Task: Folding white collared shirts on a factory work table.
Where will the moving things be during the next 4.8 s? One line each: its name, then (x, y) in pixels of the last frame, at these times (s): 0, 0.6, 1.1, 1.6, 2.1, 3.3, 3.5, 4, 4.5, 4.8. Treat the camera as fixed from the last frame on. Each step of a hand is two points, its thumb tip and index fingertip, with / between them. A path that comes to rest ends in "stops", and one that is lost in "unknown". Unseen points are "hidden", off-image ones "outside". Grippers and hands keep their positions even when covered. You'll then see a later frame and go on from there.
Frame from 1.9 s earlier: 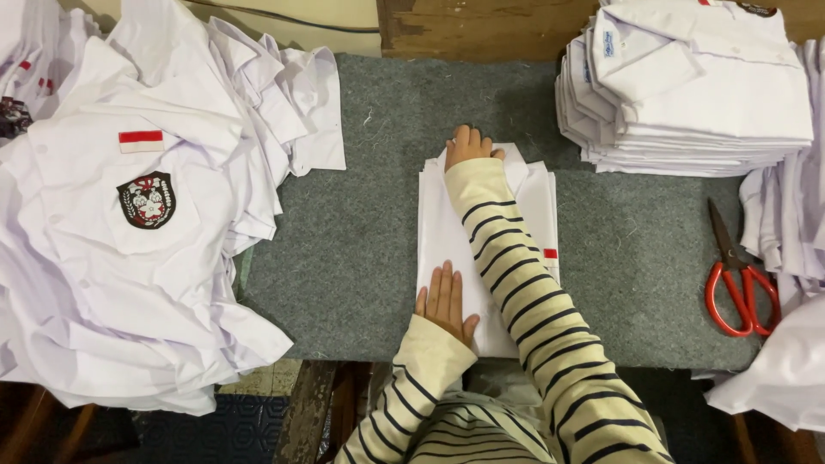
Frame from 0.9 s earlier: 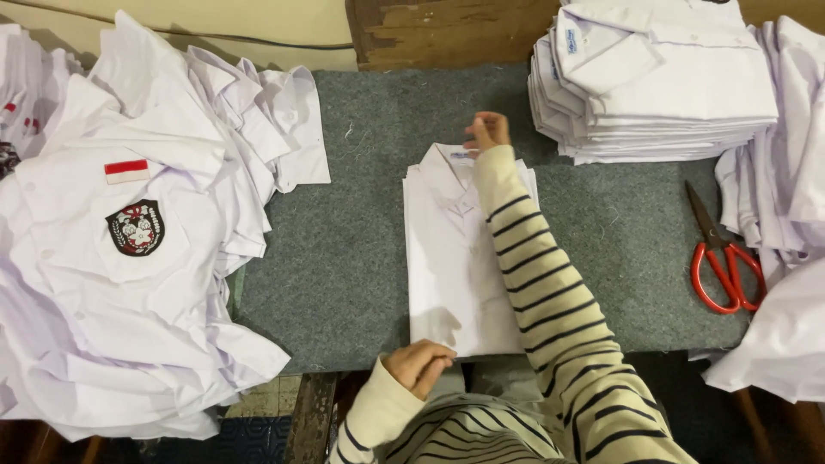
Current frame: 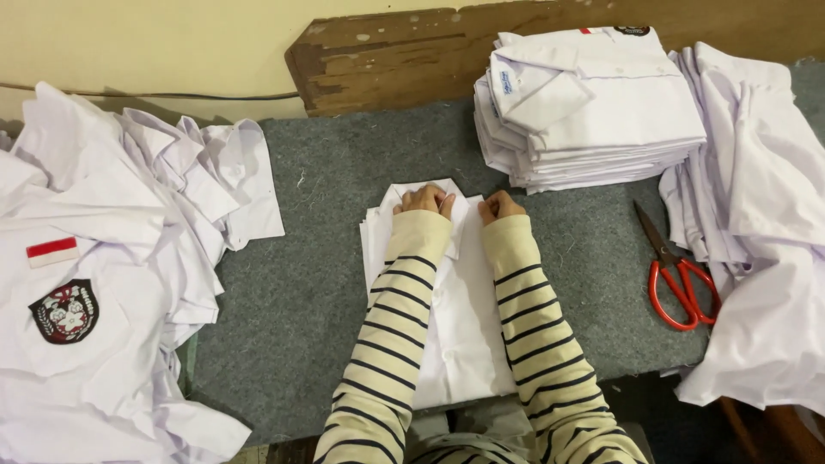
right hand: (481, 205)/(487, 206) (489, 191)/(493, 192) (483, 198)/(494, 191) (481, 211)/(493, 198) (479, 217)/(487, 196) (477, 197)/(485, 202) (482, 198)/(487, 200) (475, 196)/(478, 198) (471, 197)/(473, 200) (480, 197)/(486, 191)

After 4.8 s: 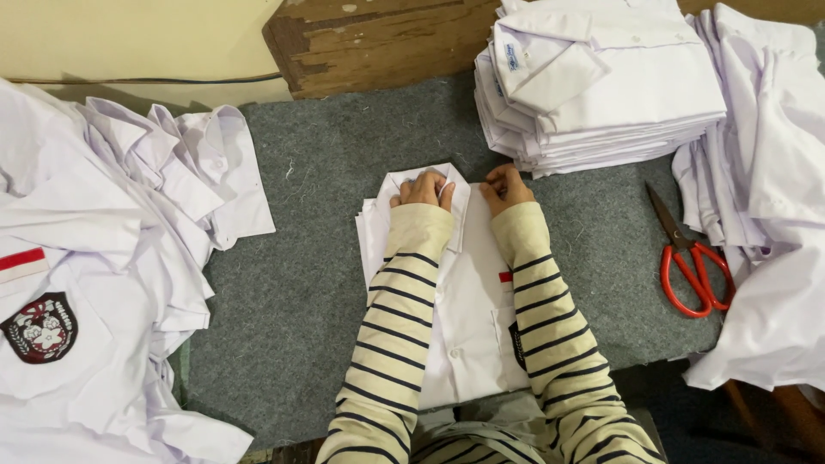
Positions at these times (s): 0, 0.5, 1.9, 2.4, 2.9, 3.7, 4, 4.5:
folded white collared shirt with badge: (462, 287) (462, 287) (462, 288) (463, 288) (445, 285) stops
left hand: (455, 186)/(442, 188) (455, 186)/(442, 187) (456, 185)/(443, 187) (456, 186)/(443, 184) (473, 227)/(476, 211) (491, 233)/(488, 197) stops
right hand: (483, 185)/(489, 178) (471, 187)/(473, 184) (483, 200)/(490, 188) (484, 216)/(493, 195) (469, 285)/(482, 249) (469, 312)/(487, 272) (471, 338)/(487, 295) (478, 389)/(500, 340)

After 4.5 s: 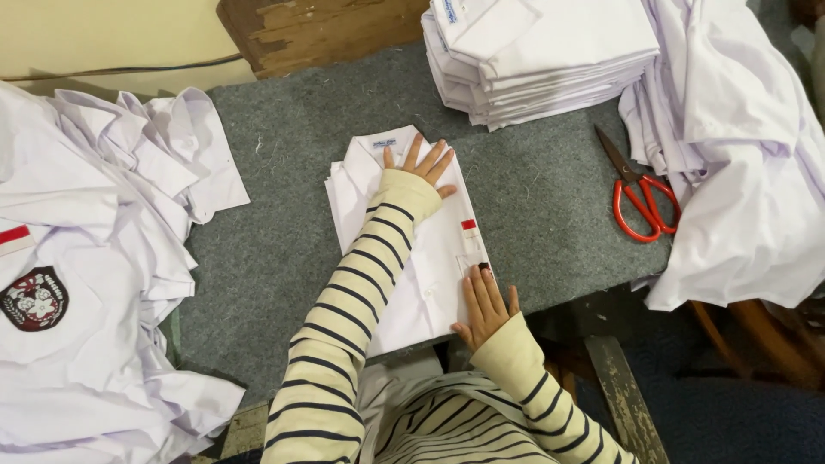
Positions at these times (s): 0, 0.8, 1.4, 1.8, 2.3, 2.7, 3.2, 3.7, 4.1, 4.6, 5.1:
left hand: (455, 184)/(450, 152) (418, 221)/(418, 182) (418, 214)/(420, 181) (429, 238)/(431, 208) (436, 323)/(434, 252) (439, 334)/(433, 251) (442, 337)/(433, 250) (428, 304)/(433, 252) (422, 284)/(431, 248) (422, 401)/(418, 344) (434, 352)/(433, 330)
right hand: (450, 327)/(467, 281) (407, 347)/(414, 289) (412, 366)/(423, 309) (434, 342)/(432, 298) (434, 318)/(431, 279) (417, 301)/(435, 291) (465, 272)/(474, 283) (426, 349)/(419, 311) (443, 358)/(420, 328) (436, 360)/(423, 327) (449, 357)/(433, 335)

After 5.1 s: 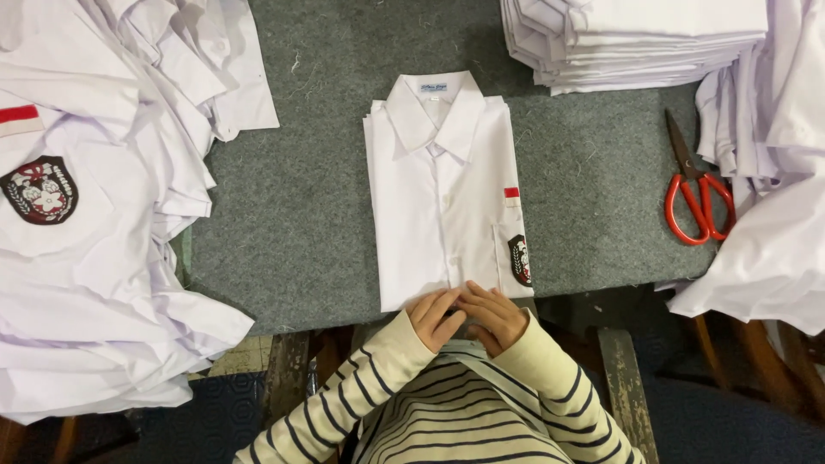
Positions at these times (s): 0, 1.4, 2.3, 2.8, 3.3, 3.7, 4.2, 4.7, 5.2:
left hand: (454, 318)/(457, 296) (510, 319)/(511, 280) (511, 314)/(517, 268) (510, 313)/(517, 269) (508, 320)/(518, 277) (462, 273)/(450, 235) (455, 276)/(425, 235) (454, 301)/(421, 260) (437, 95)/(443, 72)
right hand: (469, 326)/(458, 301) (454, 196)/(471, 157) (470, 147)/(492, 101) (510, 151)/(524, 114) (482, 188)/(507, 152) (438, 177)/(463, 125) (373, 146)/(379, 106) (374, 138)/(379, 101) (448, 85)/(447, 61)

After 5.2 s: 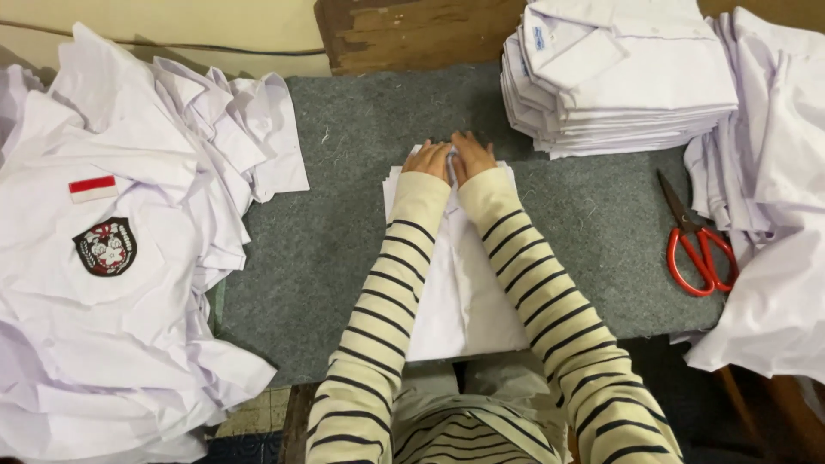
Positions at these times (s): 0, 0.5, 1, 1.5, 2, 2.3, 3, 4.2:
left hand: (445, 166)/(450, 148) (440, 180)/(438, 152) (379, 156)/(376, 134) (463, 261)/(464, 228) (460, 255)/(455, 223) (466, 260)/(456, 222) (466, 260)/(454, 221) (465, 304)/(448, 260)
right hand: (454, 158)/(453, 138) (452, 171)/(454, 150) (502, 147)/(504, 123) (474, 260)/(474, 230) (476, 253)/(469, 226) (478, 248)/(480, 215) (480, 238)/(495, 206) (470, 372)/(481, 322)

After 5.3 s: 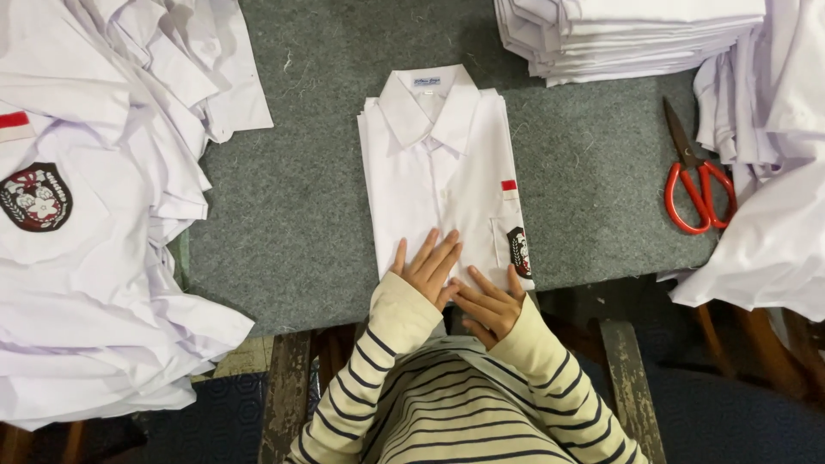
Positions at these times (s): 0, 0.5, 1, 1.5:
left hand: (462, 286)/(462, 246) (462, 306)/(460, 246) (456, 303)/(463, 256) (468, 294)/(473, 286)
right hand: (461, 322)/(452, 299) (486, 290)/(479, 280) (495, 303)/(488, 314) (468, 308)/(465, 291)

